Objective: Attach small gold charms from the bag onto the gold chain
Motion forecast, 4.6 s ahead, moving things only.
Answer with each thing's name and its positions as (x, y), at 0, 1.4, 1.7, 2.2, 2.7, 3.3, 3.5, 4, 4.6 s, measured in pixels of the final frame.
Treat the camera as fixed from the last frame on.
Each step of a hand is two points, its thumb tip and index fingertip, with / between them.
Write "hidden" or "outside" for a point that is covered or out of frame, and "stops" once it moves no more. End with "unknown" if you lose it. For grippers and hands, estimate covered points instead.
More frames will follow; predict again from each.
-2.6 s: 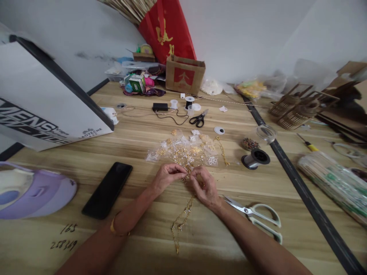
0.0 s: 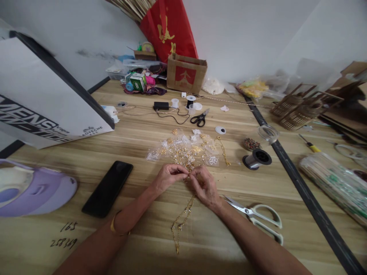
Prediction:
right hand: (192, 177)/(190, 178) (198, 173)/(192, 175) (191, 179)/(190, 178) (202, 171)/(200, 178) (201, 169)/(199, 171) (191, 177)/(189, 176) (191, 176)/(189, 176) (193, 174)/(191, 176) (202, 165)/(201, 169)

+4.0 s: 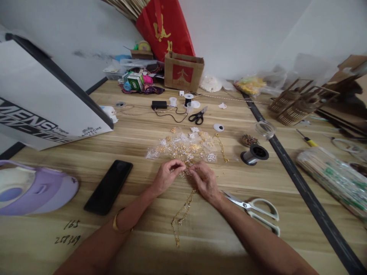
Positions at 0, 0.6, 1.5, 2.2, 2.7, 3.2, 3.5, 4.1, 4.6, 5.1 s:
left hand: (186, 168)/(185, 169) (188, 172)/(190, 174) (186, 168)/(189, 171) (188, 174)/(189, 177) (185, 168)/(186, 169) (190, 170)/(190, 172) stops
right hand: (192, 171)/(189, 172) (200, 162)/(199, 165) stops

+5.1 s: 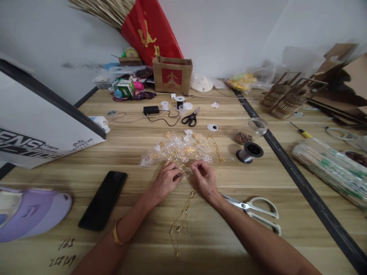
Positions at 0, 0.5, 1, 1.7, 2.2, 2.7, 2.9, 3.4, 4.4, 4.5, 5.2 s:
small gold charm: (183, 175) (184, 175) (183, 175) (180, 170) (176, 171) (178, 173) (179, 174) (180, 175) stops
left hand: (182, 175)/(184, 177) (184, 175)/(185, 179) (183, 175)/(184, 178) (179, 171)/(180, 172) (176, 172)/(175, 171) (179, 176)/(177, 173) (179, 177)/(178, 174) (180, 178)/(178, 175) stops
right hand: (193, 166)/(193, 168) (192, 167)/(193, 169) (192, 167)/(192, 169) (191, 169)/(191, 171) (186, 177)/(185, 179) (186, 177)/(185, 179) (186, 178)/(185, 180) (185, 179)/(184, 181) stops

